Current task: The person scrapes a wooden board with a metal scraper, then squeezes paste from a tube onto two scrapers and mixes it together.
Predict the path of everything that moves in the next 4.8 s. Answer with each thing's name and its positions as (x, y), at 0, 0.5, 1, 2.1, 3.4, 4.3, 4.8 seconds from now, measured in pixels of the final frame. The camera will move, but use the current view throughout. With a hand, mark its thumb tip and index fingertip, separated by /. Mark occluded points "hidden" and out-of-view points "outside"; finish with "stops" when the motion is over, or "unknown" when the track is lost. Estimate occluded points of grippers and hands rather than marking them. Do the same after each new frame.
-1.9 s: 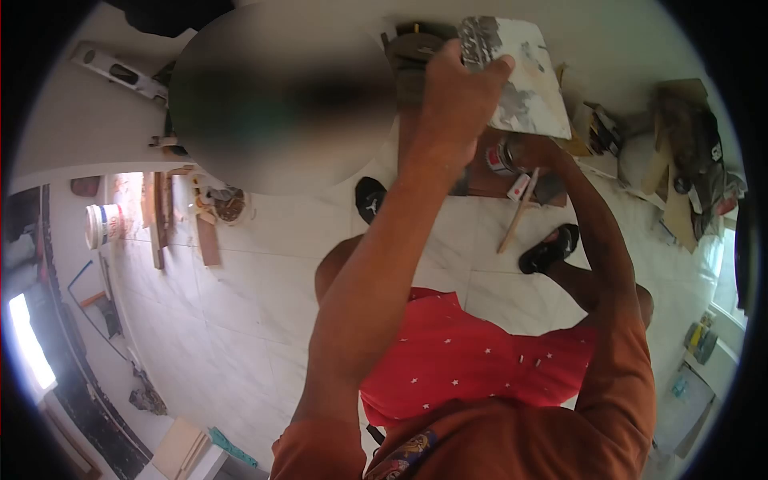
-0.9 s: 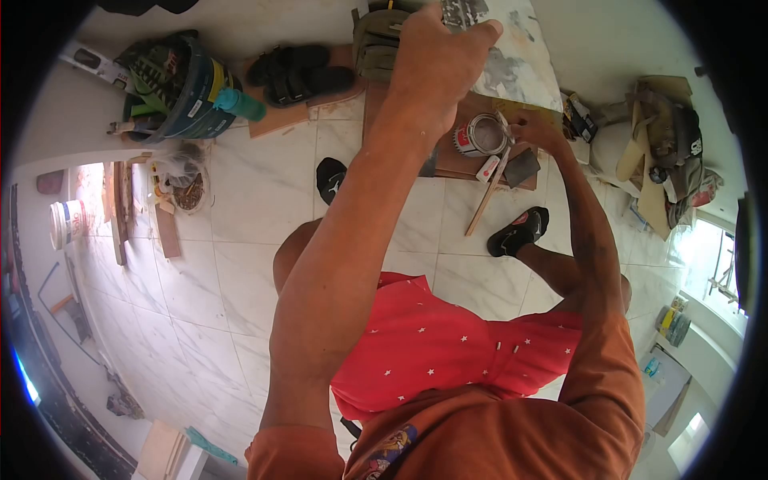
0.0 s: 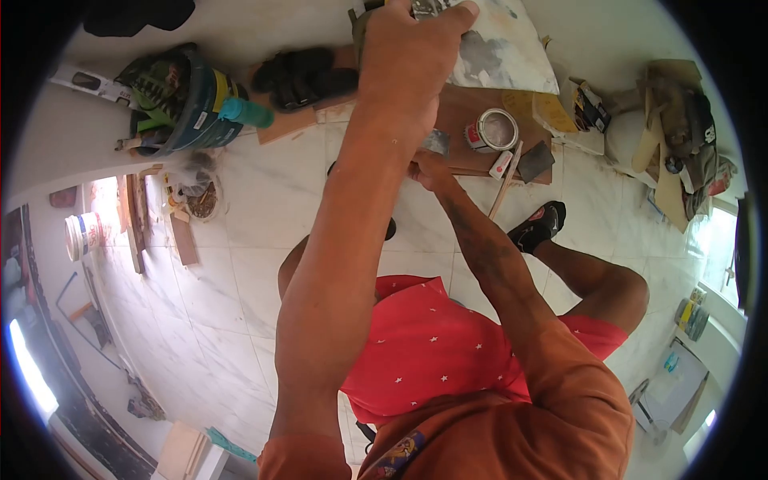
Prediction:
wide putty-stained metal scraper: (499, 46) (516, 67) (539, 75) (508, 117) (525, 81) (519, 77) (508, 91)
long wooden stick: (505, 181) (522, 188) (531, 187) (600, 226) (586, 214) (606, 226) (624, 234)
left hand: (476, 3)/(467, 6) (496, 16)/(493, 14) (530, 35)/(524, 31) (541, 73)/(528, 60) (524, 63)/(508, 47) (522, 67)/(503, 45) (510, 80)/(496, 63)
right hand: (406, 149)/(403, 151) (490, 189)/(491, 192) (496, 191)/(503, 197) (573, 167)/(577, 165) (543, 161)/(538, 151) (559, 180)/(557, 170) (577, 189)/(576, 177)

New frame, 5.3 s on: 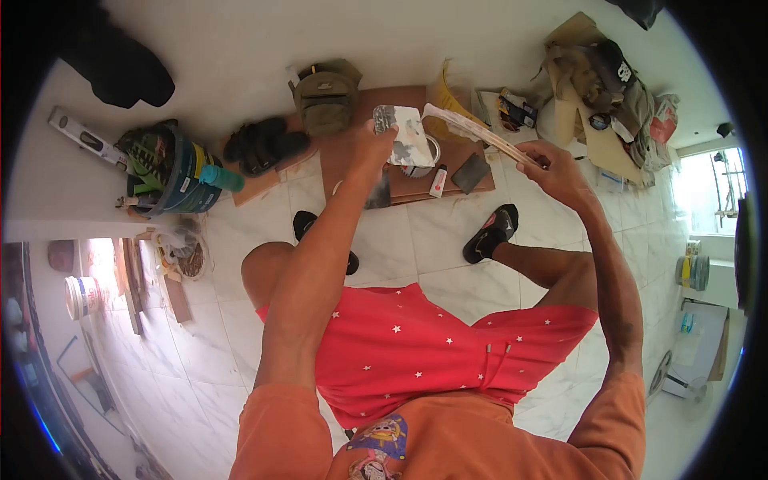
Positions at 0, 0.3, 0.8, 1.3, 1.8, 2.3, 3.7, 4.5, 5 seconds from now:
wide putty-stained metal scraper: (404, 136) (414, 124) (413, 115) (405, 110) (404, 108) (402, 107) (367, 91) (359, 70) (362, 88)
long wooden stick: (492, 140) (507, 148) (510, 134) (522, 134) (530, 126) (514, 132) (486, 147) (462, 155) (459, 159)
left hand: (397, 127)/(394, 124) (403, 113)/(402, 113) (397, 103)/(399, 99) (385, 98)/(389, 96) (384, 96)/(391, 91) (380, 95)/(390, 90) (344, 80)/(348, 71) (341, 62)/(342, 57) (346, 78)/(348, 76)
right hand: (521, 165)/(519, 150) (536, 169)/(531, 153) (551, 159)/(544, 142) (562, 162)/(555, 145) (577, 156)/(568, 137) (555, 168)/(551, 151) (526, 178)/(523, 164) (458, 156)/(458, 155) (480, 168)/(481, 168)

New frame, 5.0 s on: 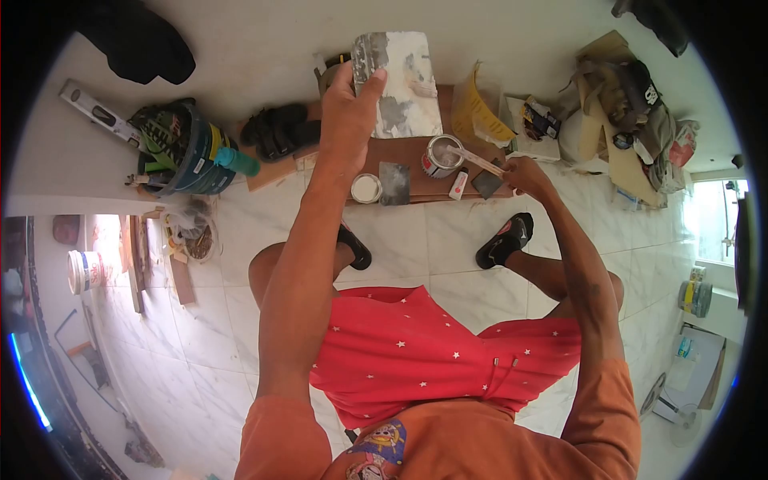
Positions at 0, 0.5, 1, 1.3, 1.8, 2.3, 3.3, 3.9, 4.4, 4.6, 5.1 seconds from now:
wide putty-stained metal scraper: (400, 84) (413, 118) (448, 126) (449, 123) (443, 114) (434, 92) (416, 89) (424, 89) (412, 84) (400, 79) (369, 66)
long wooden stick: (484, 164) (516, 157) (551, 156) (560, 156) (572, 152) (586, 153) (569, 203) (566, 191) (549, 188) (554, 174) (481, 165)
left hand: (384, 72)/(385, 69) (399, 110)/(399, 108) (435, 110)/(435, 104) (434, 104)/(440, 101) (422, 97)/(433, 95) (410, 72)/(427, 68) (389, 67)/(417, 67) (396, 66)/(421, 75) (382, 68)/(409, 62) (362, 61)/(385, 54) (336, 50)/(351, 48)
right hand: (504, 176)/(504, 176) (535, 174)/(532, 172) (575, 178)/(572, 165) (586, 176)/(584, 163) (602, 178)/(599, 160) (607, 208)/(608, 192) (569, 248)/(568, 229) (581, 241)/(589, 217) (581, 235)/(588, 215) (578, 234)/(583, 215) (487, 183)/(491, 174)

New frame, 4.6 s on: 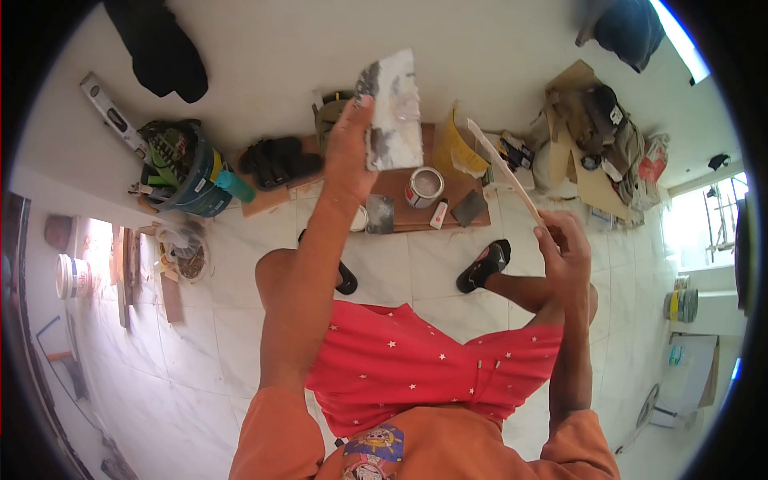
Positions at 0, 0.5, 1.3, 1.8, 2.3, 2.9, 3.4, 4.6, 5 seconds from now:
wide putty-stained metal scraper: (392, 112) (368, 102) (379, 116) (338, 114) (330, 113) (356, 115) (383, 102) (327, 102) (315, 99)
long wooden stick: (510, 176) (457, 188) (455, 191) (367, 190) (355, 179) (364, 176) stops
white tube with red label: (439, 215) (439, 215) (439, 215) (439, 215) (439, 215) (439, 215) (444, 214) (323, 137) (310, 126)
black tube cap: (444, 200) (444, 200) (444, 200) (444, 200) (444, 200) (444, 200) (447, 206) (335, 126) (333, 113)
left hand: (366, 96)/(382, 92) (344, 87)/(354, 86) (358, 82)/(364, 83) (308, 83)/(321, 80) (292, 82)/(310, 79) (324, 78)/(335, 76) (352, 86)/(357, 88) (303, 117)/(310, 121) (285, 106)/(297, 102)
right hand: (540, 231)/(543, 215) (464, 207)/(467, 200) (463, 214)/(465, 206) (353, 203)/(350, 196) (350, 187)/(347, 183) (433, 230)/(434, 233) (433, 216)/(445, 220) (348, 171)/(349, 152) (349, 231)/(350, 197)

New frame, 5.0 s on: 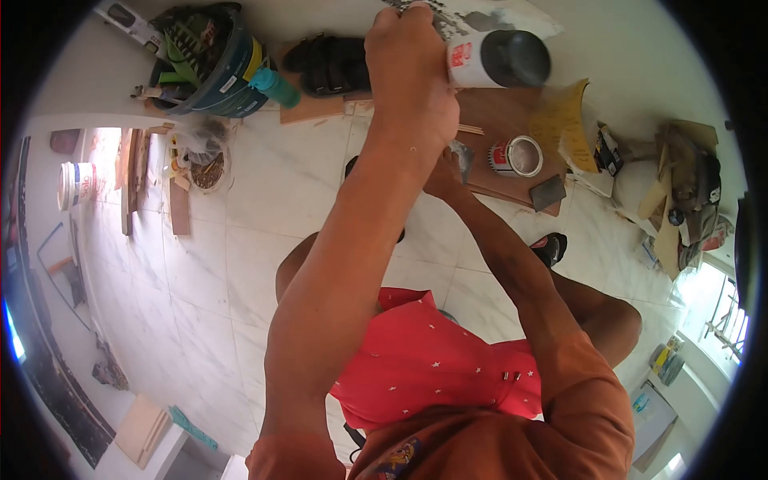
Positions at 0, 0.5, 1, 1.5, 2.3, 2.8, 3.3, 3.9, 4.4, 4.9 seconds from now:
wide putty-stained metal scraper: (486, 17) (474, 14) (524, 19) (536, 22) (549, 34) (591, 59) (598, 135) (540, 158) (489, 182) (491, 181)
round metal can lid: hidden hidden hidden (516, 151) (516, 153) (533, 166) stops
white tube with red label: (468, 60) (453, 58) (491, 68) (519, 73) (525, 89) (611, 178) (601, 234) (537, 262) hidden hidden
black tube cap: (516, 59) (496, 55) (525, 67) (559, 79) (561, 97) (643, 214) (647, 291) (568, 287) (517, 362) (522, 333)
left hand: (421, 3)/(446, 5) (447, 19)/(424, 24) (469, 7)/(478, 15) (494, 9)/(499, 22) (503, 25)/(508, 35) (557, 57)/(553, 73) (562, 119)/(566, 131) (502, 169)/(503, 164) (448, 192)/(457, 186) (454, 188)/(461, 185)
right hand: (415, 178)/(428, 137) (408, 177)/(422, 130) (549, 188)/(549, 134) (518, 167)/(526, 117) (512, 169)/(518, 130) (657, 225)/(634, 222) (616, 300)/(643, 275) (549, 311)/(576, 276) (501, 371)/(535, 344) (512, 342)/(529, 315)

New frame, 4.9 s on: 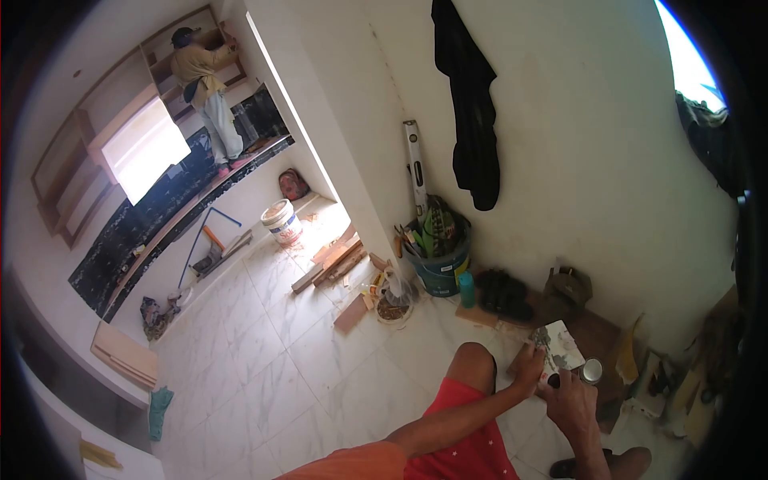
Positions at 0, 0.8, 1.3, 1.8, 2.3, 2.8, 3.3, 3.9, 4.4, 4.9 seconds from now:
wide putty-stained metal scraper: (558, 347) (566, 352) (570, 352) (573, 357) (569, 356) (573, 380) (580, 394) stops
white tube with red label: hidden (552, 383) (553, 382) (552, 387) (586, 416) (606, 419) (612, 401) (610, 398) stops
black tube cap: (554, 380) (567, 386) (561, 387) (556, 417) hidden hidden hidden hidden hidden hidden
left hand: (540, 346)/(544, 348) (552, 349)/(556, 350) (554, 350)/(560, 349) (556, 351)/(564, 354) (552, 348)/(558, 349) (568, 366)/(574, 365) (577, 382)/(579, 381) stops
right hand: (549, 395)/(559, 375) (563, 402)/(561, 386) (560, 399)/(565, 382) (544, 410)/(556, 403) (595, 411)/(587, 407) (605, 411)/(600, 417) (612, 412)/(617, 406) (611, 407)/(620, 403) stops

